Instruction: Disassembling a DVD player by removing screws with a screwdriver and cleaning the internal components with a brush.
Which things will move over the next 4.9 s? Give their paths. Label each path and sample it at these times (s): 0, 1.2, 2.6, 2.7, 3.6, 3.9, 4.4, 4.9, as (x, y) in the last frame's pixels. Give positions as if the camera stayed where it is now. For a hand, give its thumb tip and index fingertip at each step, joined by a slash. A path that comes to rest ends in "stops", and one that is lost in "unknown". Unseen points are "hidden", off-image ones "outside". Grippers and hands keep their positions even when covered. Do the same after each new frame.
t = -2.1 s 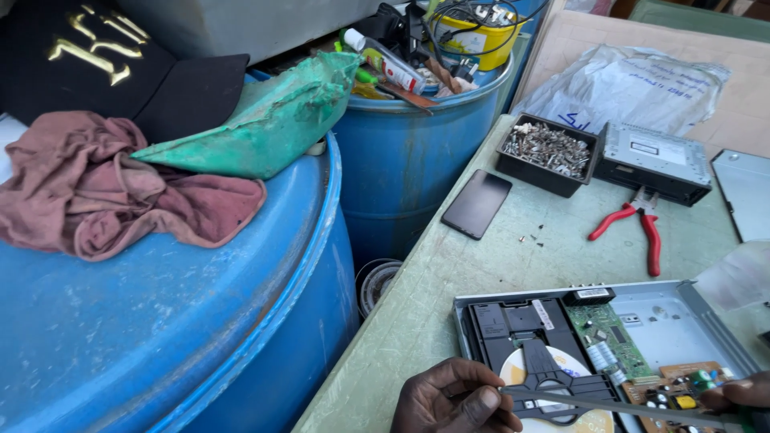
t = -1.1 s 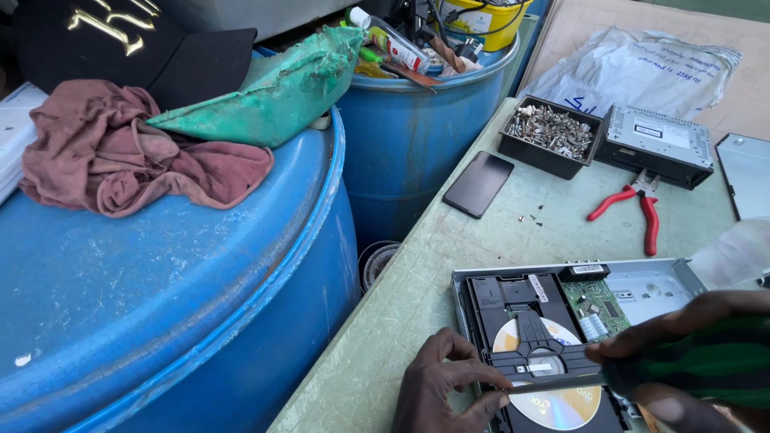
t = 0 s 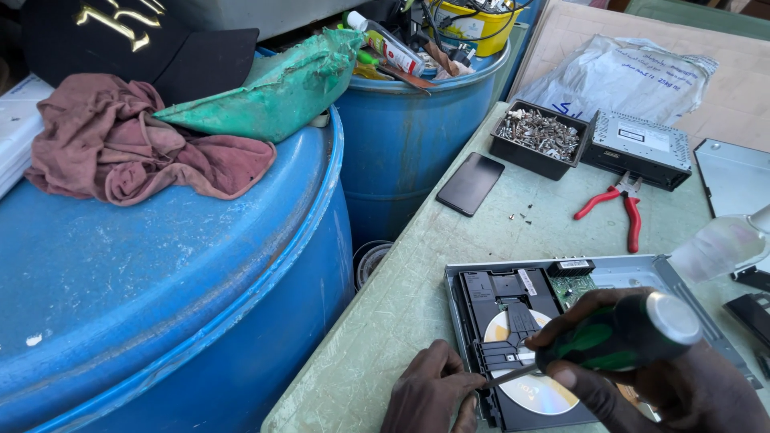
green and black screwdriver: (584, 344) (562, 264) (531, 274) (532, 271) (550, 278) (546, 273) (545, 279) (542, 282)
left hand: (470, 403)/(489, 379) (466, 380)/(470, 325) (490, 330)/(503, 310) (490, 329)/(503, 311) (494, 335)/(506, 312) stops
right hand: (557, 375)/(555, 329) (530, 290)/(547, 275) (508, 232)/(592, 246) (516, 249)/(546, 214) (546, 269)/(618, 257) (573, 274)/(568, 233) (539, 245)/(630, 271) (549, 264)/(605, 266)

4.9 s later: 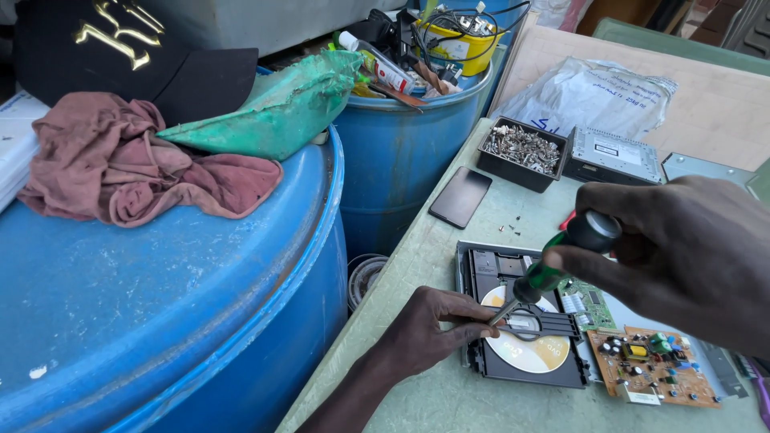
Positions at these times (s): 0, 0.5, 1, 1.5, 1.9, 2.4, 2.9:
green and black screwdriver: (541, 275) (543, 275) (543, 262) (553, 261) (541, 255) (539, 243) (540, 234)
left hand: (494, 332)/(505, 314) (494, 334)/(503, 308) (494, 329)/(502, 308) (499, 330)/(504, 306) (499, 323)/(505, 304) (496, 317)/(503, 303) (500, 316)/(502, 303)
right hand: (547, 257)/(598, 258) (543, 253)/(606, 265) (547, 271)/(559, 224) (549, 244)/(571, 219) (544, 241)/(531, 195) (550, 231)/(513, 183) (549, 215)/(522, 209)

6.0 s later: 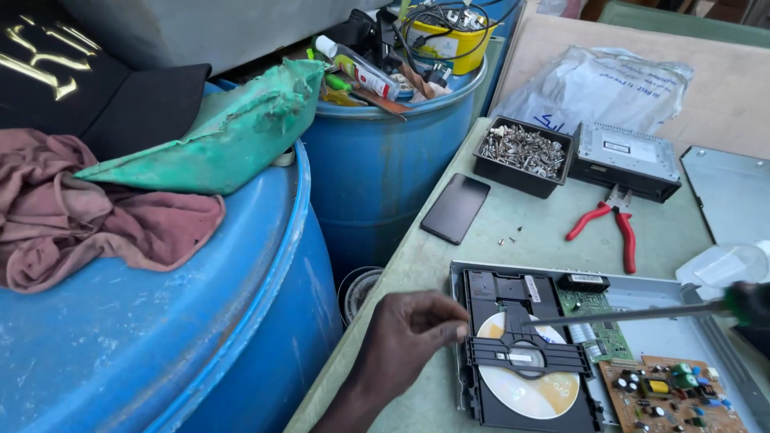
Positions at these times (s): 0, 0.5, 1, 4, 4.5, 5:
green and black screwdriver: hidden hidden (616, 291) hidden hidden (515, 337)
left hand: (471, 330)/(474, 319) (462, 350)/(466, 334) (463, 357)/(469, 338) (446, 386)/(466, 369) (448, 392)/(474, 362) (466, 372)/(485, 347)

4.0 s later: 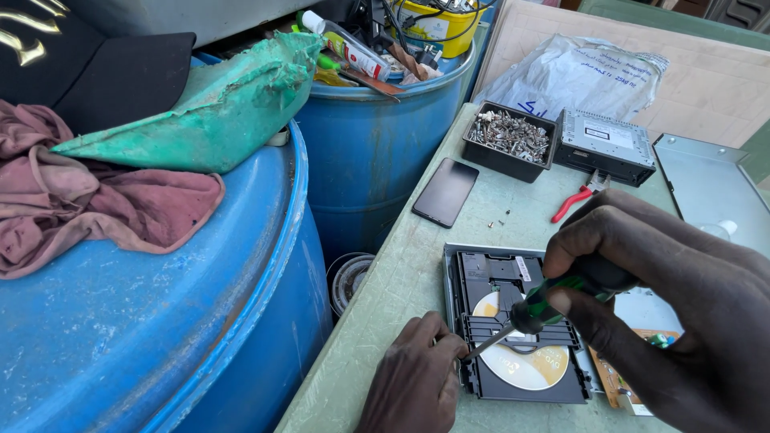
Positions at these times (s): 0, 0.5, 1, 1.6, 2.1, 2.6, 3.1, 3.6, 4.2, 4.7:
green and black screwdriver: hidden hidden (538, 317) (530, 293) (514, 301) (531, 297) (524, 302) (529, 299) (514, 298) (524, 307)
left hand: (450, 369)/(468, 352) (452, 374)/(477, 345) (476, 354)/(494, 329) (485, 352)/(505, 325) (486, 353)/(500, 336) (487, 357)/(503, 329) (490, 360)/(501, 331) (495, 361)/(512, 326) (497, 349)/(506, 342) (497, 352)/(515, 336)

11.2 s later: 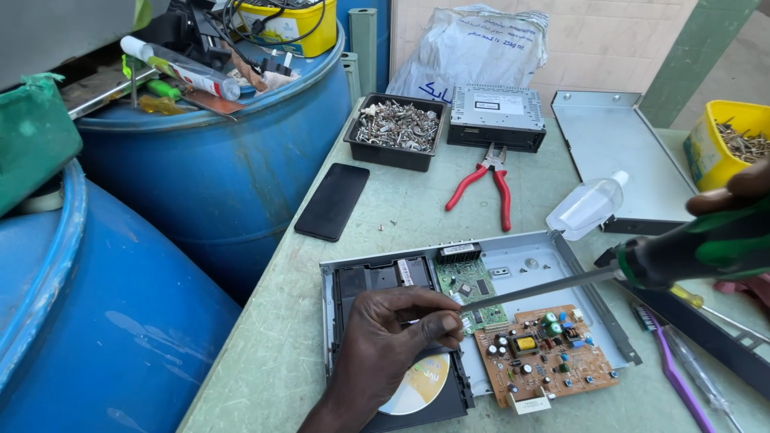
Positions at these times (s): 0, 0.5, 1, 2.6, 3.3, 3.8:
green and black screwdriver: hidden hidden hidden (586, 317) (556, 338) (505, 307)
left hand: (459, 317)/(463, 308) (458, 325)/(461, 310) (455, 326)/(464, 315) (434, 367)/(469, 363) (434, 375)/(471, 374) (449, 361)/(468, 344)

